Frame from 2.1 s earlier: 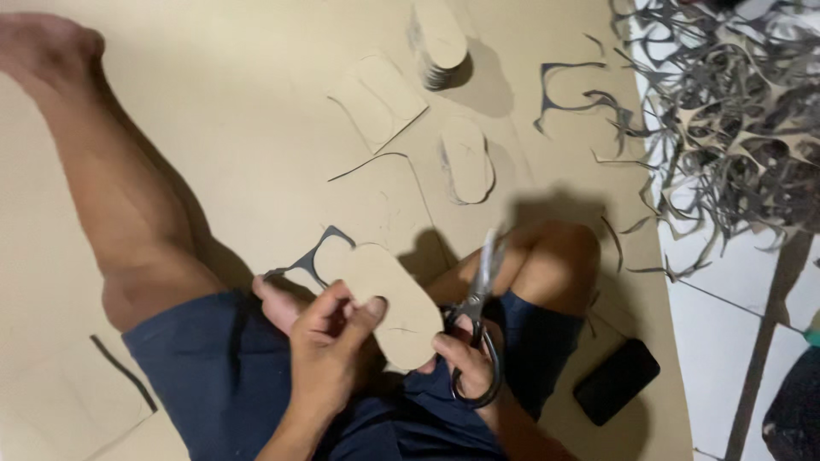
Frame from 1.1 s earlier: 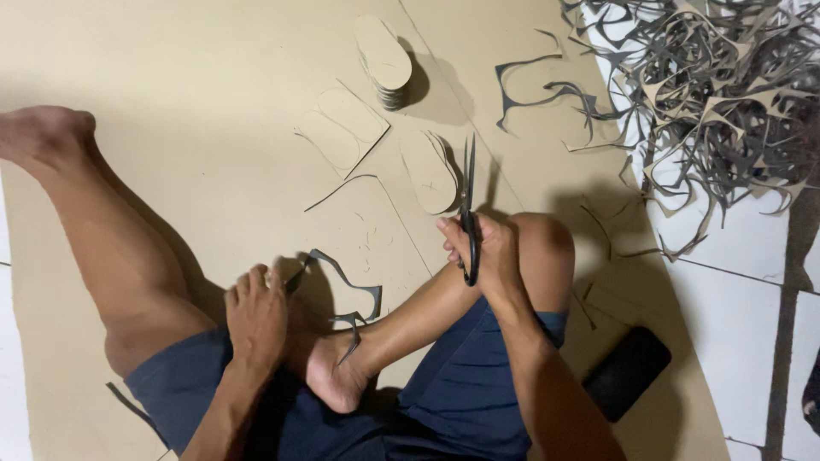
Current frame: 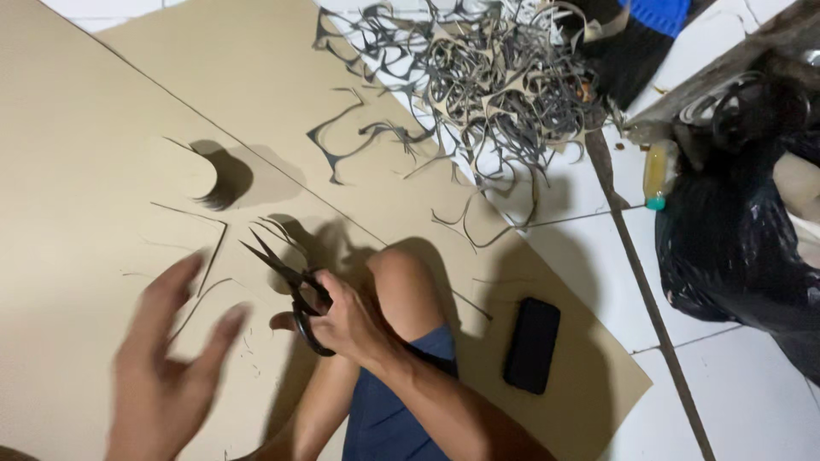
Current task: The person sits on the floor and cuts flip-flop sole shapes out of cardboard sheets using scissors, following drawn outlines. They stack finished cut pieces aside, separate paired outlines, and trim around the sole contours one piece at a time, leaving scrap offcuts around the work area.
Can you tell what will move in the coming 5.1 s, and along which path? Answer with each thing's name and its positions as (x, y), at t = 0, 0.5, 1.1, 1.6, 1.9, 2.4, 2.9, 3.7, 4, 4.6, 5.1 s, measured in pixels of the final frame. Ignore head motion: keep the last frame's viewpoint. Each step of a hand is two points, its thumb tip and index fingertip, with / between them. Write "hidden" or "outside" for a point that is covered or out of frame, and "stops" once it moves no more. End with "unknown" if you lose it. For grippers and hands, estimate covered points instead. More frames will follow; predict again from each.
black-handled scissors: (297, 289) (235, 396) (228, 435) (245, 457) outside outside outside outside outside outside outside
left hand: (235, 317)/(192, 262) outside outside outside outside outside outside outside outside outside outside
right hand: (280, 320)/(307, 297) (228, 433)/(258, 409) outside/(232, 460) outside outside outside outside outside outside outside outside

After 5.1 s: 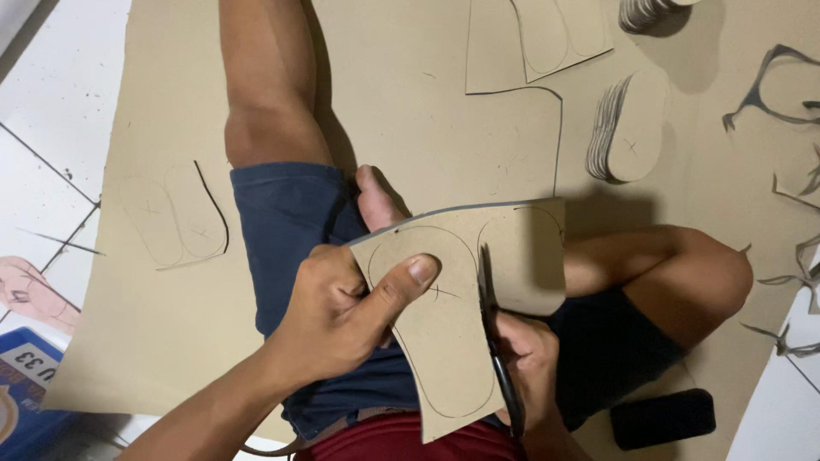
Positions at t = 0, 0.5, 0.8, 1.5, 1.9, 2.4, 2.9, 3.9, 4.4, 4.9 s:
black-handled scissors: (495, 336) (486, 333) (482, 335) (482, 342) (483, 343) (498, 333) (503, 342) (485, 341) (486, 348) (488, 361)
cardboard sheet with drawn sole outlines: (451, 292) (442, 313) (432, 324) (395, 354) (363, 347) (377, 316) (377, 312) (361, 246) (391, 241) (417, 270)
left hand: (420, 268)/(432, 269) (425, 279)/(430, 293) (429, 288)/(437, 303) (435, 312)/(445, 320) (429, 296)/(445, 283) (436, 295)/(420, 223) (438, 298)/(452, 257) (407, 293)/(426, 260) (402, 261)/(413, 259) (425, 278)/(431, 285)
right hand: (472, 345)/(461, 331) (463, 348)/(457, 329) (453, 348)/(451, 335) (457, 367)/(470, 358) (457, 373)/(460, 352) (478, 366)/(454, 315) (490, 383)/(467, 324) (485, 398)/(452, 339) (484, 386)/(458, 339) (453, 367)/(454, 344)

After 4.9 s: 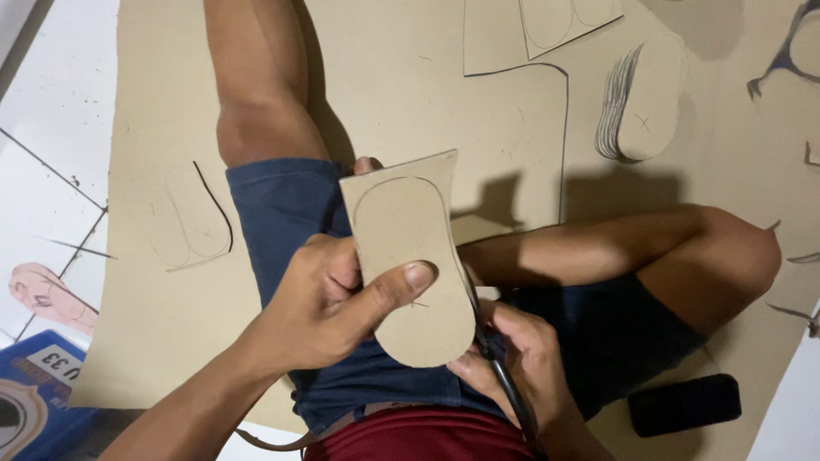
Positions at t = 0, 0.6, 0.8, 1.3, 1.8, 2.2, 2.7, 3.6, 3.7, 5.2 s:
black-handled scissors: (492, 352) (505, 365) (512, 371) (501, 335) (498, 342) (494, 340) (494, 343) (499, 337) (496, 336) (488, 344)
cardboard sheet with drawn sole outlines: (410, 262) (434, 295) (436, 298) (457, 335) (447, 351) (427, 362) (398, 368) (381, 317) (378, 311) (373, 254)
left hand: (417, 270)/(426, 277) (440, 302)/(455, 312) (442, 289)/(457, 280) (440, 297)/(462, 279) (441, 304)/(467, 298) (439, 310)/(466, 307) (437, 320)/(455, 326) (438, 290)/(460, 265) (433, 289)/(454, 264) (422, 296)/(427, 289)
right hand: (456, 359)/(457, 336) (467, 361)/(462, 323) (467, 366)/(471, 341) (468, 357)/(462, 325) (469, 348)/(460, 335) (468, 357)/(458, 323) (463, 369)/(476, 353) (488, 379)/(464, 308) (487, 382)/(461, 320) (467, 390)/(474, 357)

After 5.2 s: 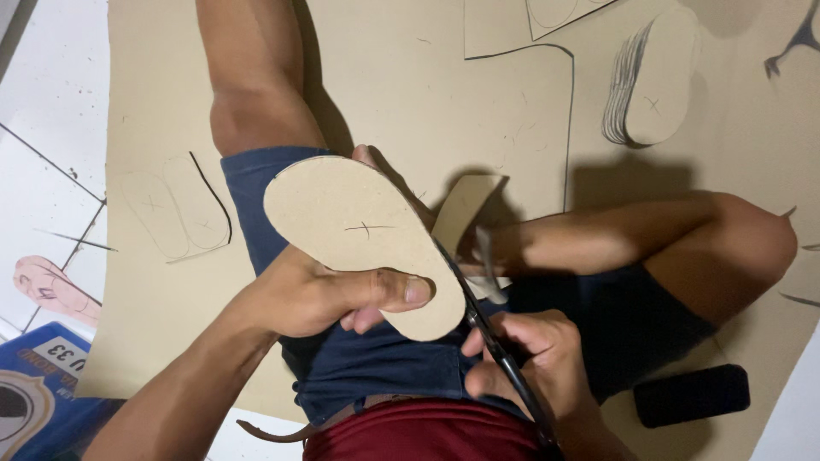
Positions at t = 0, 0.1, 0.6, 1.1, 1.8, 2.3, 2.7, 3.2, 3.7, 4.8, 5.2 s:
black-handled scissors: (488, 336) (486, 325) (544, 285) (517, 310) (547, 258) (796, 177) (694, 212) (558, 261) (510, 286) (508, 335) (508, 329)
cardboard sheet with drawn sole outlines: (365, 243) (366, 243) (463, 256) (477, 260) (477, 216) (766, 111) (675, 82) stops
cardboard piece with single sole outline: (466, 211) (466, 211) (466, 211) (466, 211) (466, 211) (485, 228) (453, 138) (504, 225) (436, 261) (451, 351) (434, 346)
left hand: (417, 287)/(423, 279) (421, 290)/(424, 281) (443, 249)/(465, 219) (460, 259)/(479, 229) (467, 240)/(478, 220) (480, 217)/(482, 163) (422, 147)/(427, 147) (480, 288)/(481, 298) (424, 199)/(438, 175) (452, 277)/(466, 261) (452, 279)/(464, 276)
right hand: (466, 382)/(474, 348) (465, 368)/(473, 344) (489, 308)/(487, 303) (480, 303)/(485, 288) (532, 267)/(509, 268) (719, 193)/(737, 176) (656, 204)/(653, 193) (507, 262)/(516, 246) (491, 304)/(478, 288) (475, 324)/(476, 297) (479, 337)/(469, 286)

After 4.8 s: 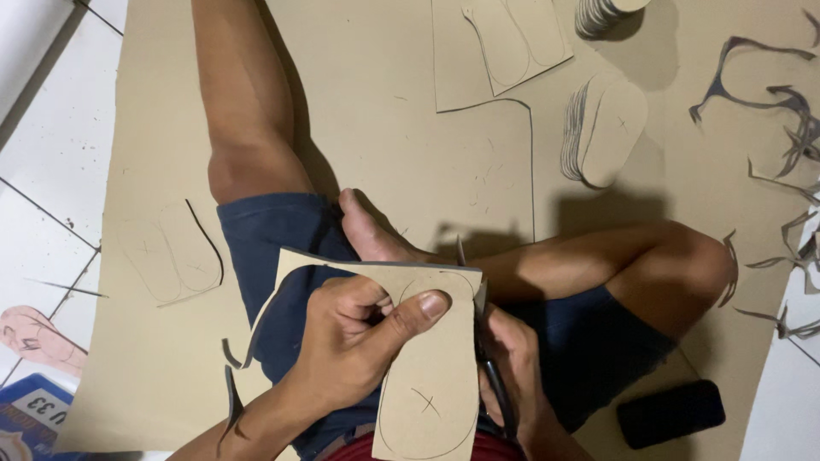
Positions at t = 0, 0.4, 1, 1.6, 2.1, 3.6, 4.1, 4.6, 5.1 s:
black-handled scissors: (488, 359) (486, 352) (477, 351) (468, 331) (472, 338) (470, 353) (475, 367) (482, 379) (468, 367)
cardboard piece with single sole outline: (429, 361) (413, 363) (374, 363) (346, 289) (351, 301) (378, 255) (397, 290) (405, 317) (406, 339)
left hand: (431, 304)/(444, 290) (432, 306)/(443, 304) (420, 318)/(388, 328) (423, 295)/(423, 257) (407, 294)/(416, 268) (392, 272)/(403, 278) (404, 300)/(420, 290) (392, 290)/(412, 266) (394, 305)/(415, 289)
right hand: (457, 350)/(458, 325) (460, 360)/(450, 314) (451, 375)/(456, 349) (448, 356)/(445, 330) (459, 376)/(445, 332) (458, 388)/(444, 340) (437, 364)/(439, 344) (444, 362)/(442, 341) (435, 357)/(431, 340)

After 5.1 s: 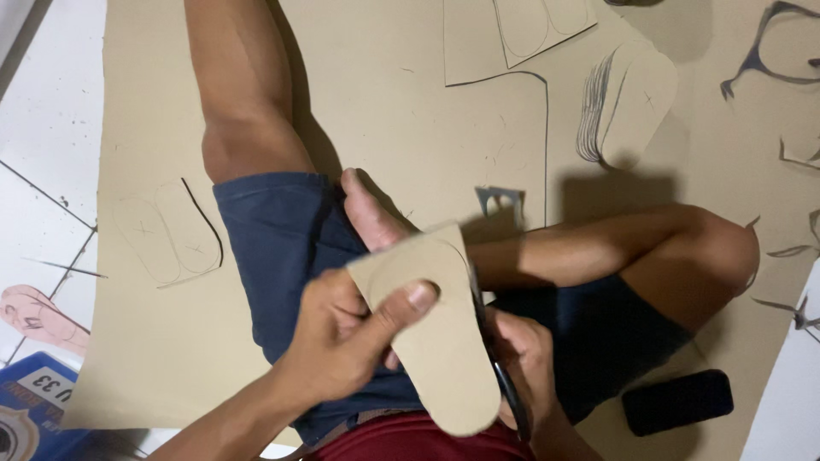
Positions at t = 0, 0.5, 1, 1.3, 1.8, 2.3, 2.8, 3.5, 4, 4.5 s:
black-handled scissors: (496, 359) (473, 342) (458, 332) (451, 328) (504, 318) (518, 330) (582, 345) (622, 354) (588, 358) (620, 346)
cardboard piece with single sole outline: (432, 329) (413, 344) (393, 348) (370, 343) (402, 292) (394, 293) (428, 283) (473, 284) (451, 266) (453, 265)
thin branching cardboard offcut: (500, 207) (500, 207) (500, 207) (500, 207) (448, 181) (456, 179) (572, 151) (645, 136) (612, 134) (589, 115)
left hand: (420, 293)/(441, 275) (409, 298)/(429, 304) (398, 305)/(422, 303) (385, 303)/(411, 302) (443, 248)/(469, 227) (447, 281)/(466, 251) (504, 290)/(507, 261) (542, 317)/(541, 285) (501, 309)/(505, 276) (498, 292)/(522, 239)
right hand: (461, 347)/(455, 328) (447, 346)/(448, 331) (433, 349)/(428, 320) (425, 353)/(437, 344) (482, 363)/(474, 323) (517, 383)/(477, 310) (602, 418)/(534, 346) (664, 438)/(565, 345) (611, 453)/(575, 387) (608, 411)/(582, 377)

